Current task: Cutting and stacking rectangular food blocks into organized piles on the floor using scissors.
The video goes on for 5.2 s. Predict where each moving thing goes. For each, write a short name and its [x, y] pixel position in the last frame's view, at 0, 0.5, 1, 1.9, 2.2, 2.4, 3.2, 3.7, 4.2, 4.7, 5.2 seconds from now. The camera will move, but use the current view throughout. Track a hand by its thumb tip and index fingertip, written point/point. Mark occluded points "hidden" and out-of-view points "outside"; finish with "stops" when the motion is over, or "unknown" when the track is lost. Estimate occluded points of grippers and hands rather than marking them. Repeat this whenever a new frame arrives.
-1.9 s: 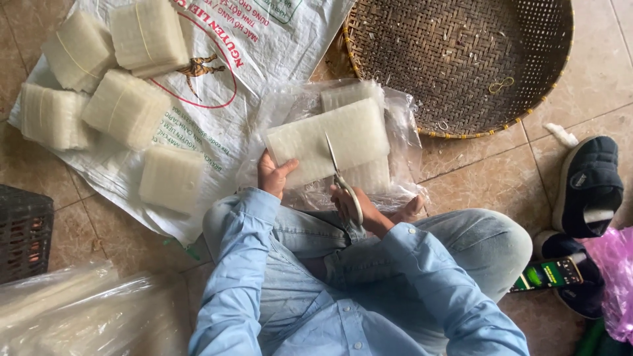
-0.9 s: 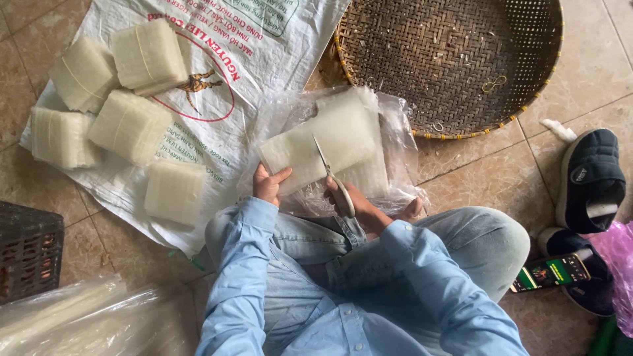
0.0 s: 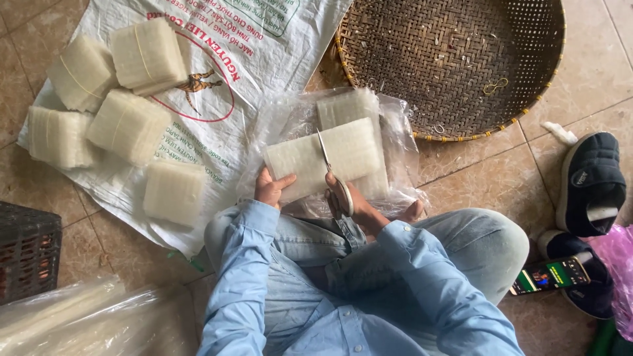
metal scissors: [331, 176] [330, 174] [386, 136] [374, 146] [393, 145] [387, 143] [378, 143] [374, 141] [378, 140] [344, 160] [382, 132]
stack of white rice paper sheets: [322, 159] [318, 161] [341, 153] [342, 154] [215, 161] [164, 191] [168, 187] stops
stack of white rice paper sheets: [352, 133] [352, 133] [352, 133] [352, 133] [352, 133] [352, 133] [352, 133] [352, 133] [346, 147] [311, 151] [328, 149]
left hand: [296, 174]/[282, 162] [293, 173]/[279, 163] [344, 164]/[322, 152] [343, 165]/[327, 159] [225, 172]/[198, 172] [165, 196]/[143, 202] [291, 164]/[278, 156] [332, 153]/[317, 151] [334, 158]/[320, 152] [311, 155]/[277, 111] [309, 154]/[299, 150]
right hand: [328, 172]/[327, 203] [325, 175]/[329, 204] [367, 155]/[387, 159] [371, 162]/[378, 159] [381, 153]/[391, 154] [377, 156]/[389, 157] [373, 159]/[380, 159] [366, 160]/[375, 160] [360, 160]/[375, 157] [362, 167]/[367, 159] [384, 145]/[394, 136]

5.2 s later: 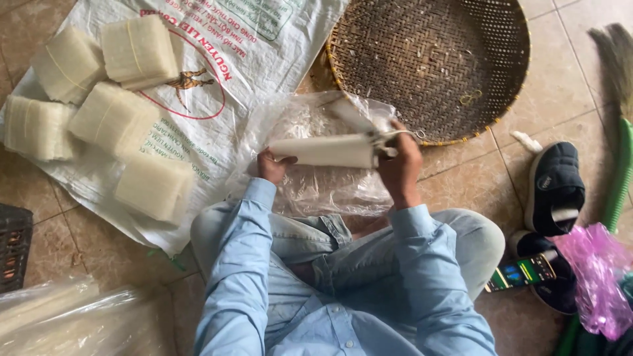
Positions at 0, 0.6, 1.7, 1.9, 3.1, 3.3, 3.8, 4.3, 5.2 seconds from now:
metal scissors: [376, 136] [392, 138] [341, 212] [340, 212] [328, 202] [329, 205] [328, 197] [331, 208] [335, 205]
stack of white rice paper sheets: [322, 151] [328, 155] [301, 154] [300, 149] [315, 154] [315, 153] [320, 161] stops
left hand: [301, 157]/[292, 153] [299, 160]/[286, 147] [278, 163]/[264, 152] [275, 164]/[260, 155] [283, 172]/[267, 158] [284, 171]/[267, 159] [290, 178]/[275, 165] [286, 170]/[273, 164] [286, 171]/[275, 161]
right hand: [377, 149]/[387, 141] [373, 153]/[384, 151] [341, 208]/[332, 235] [343, 210]/[334, 238] [320, 210]/[330, 231] [321, 214]/[331, 231] [324, 202]/[326, 224] [320, 206]/[330, 233] [336, 199]/[324, 227]

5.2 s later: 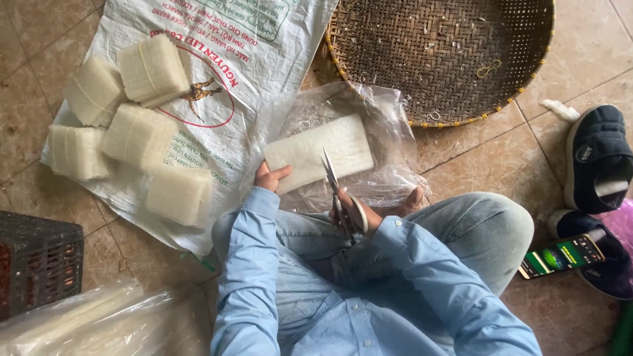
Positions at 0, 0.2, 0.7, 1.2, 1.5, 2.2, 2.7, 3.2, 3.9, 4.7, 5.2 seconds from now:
metal scissors: [338, 192] [339, 194] [332, 178] [332, 177] [331, 163] [332, 153] [369, 138] [359, 137] [407, 132] [369, 136] [369, 136]
stack of white rice paper sheets: [318, 153] [317, 153] [321, 158] [322, 157] [325, 158] [318, 157] [336, 151] [332, 154] [222, 169] [165, 214] [156, 219]
left hand: [292, 164]/[281, 156] [290, 165]/[279, 156] [295, 170]/[285, 162] [294, 170]/[285, 161] [295, 171]/[286, 162] [290, 166]/[281, 158] [337, 155]/[311, 144] [342, 154]/[309, 146] [220, 175]/[207, 181] [163, 221]/[162, 238] [149, 217]/[165, 228]
right hand: [338, 185]/[330, 215] [341, 189]/[334, 221] [331, 173]/[324, 200] [327, 179]/[331, 209] [338, 155]/[326, 189] [328, 153]/[333, 179] [360, 152]/[374, 154] [360, 154]/[368, 154] [399, 145]/[411, 147] [166, 204]/[172, 173] [163, 220]/[166, 187]

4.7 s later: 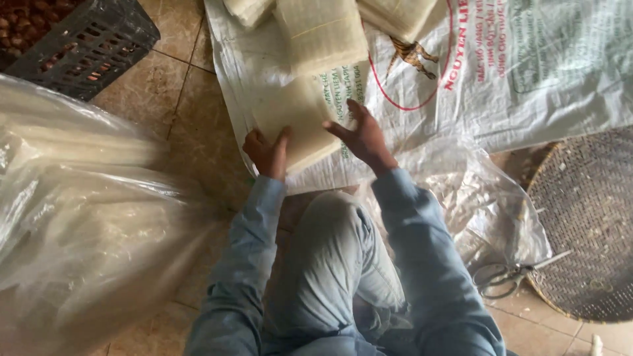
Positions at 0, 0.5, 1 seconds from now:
left hand: [291, 127]/[265, 132] [297, 120]/[281, 131] [306, 126]/[281, 129]
right hand: [324, 128]/[349, 103] [296, 130]/[321, 101] [307, 137]/[327, 116]

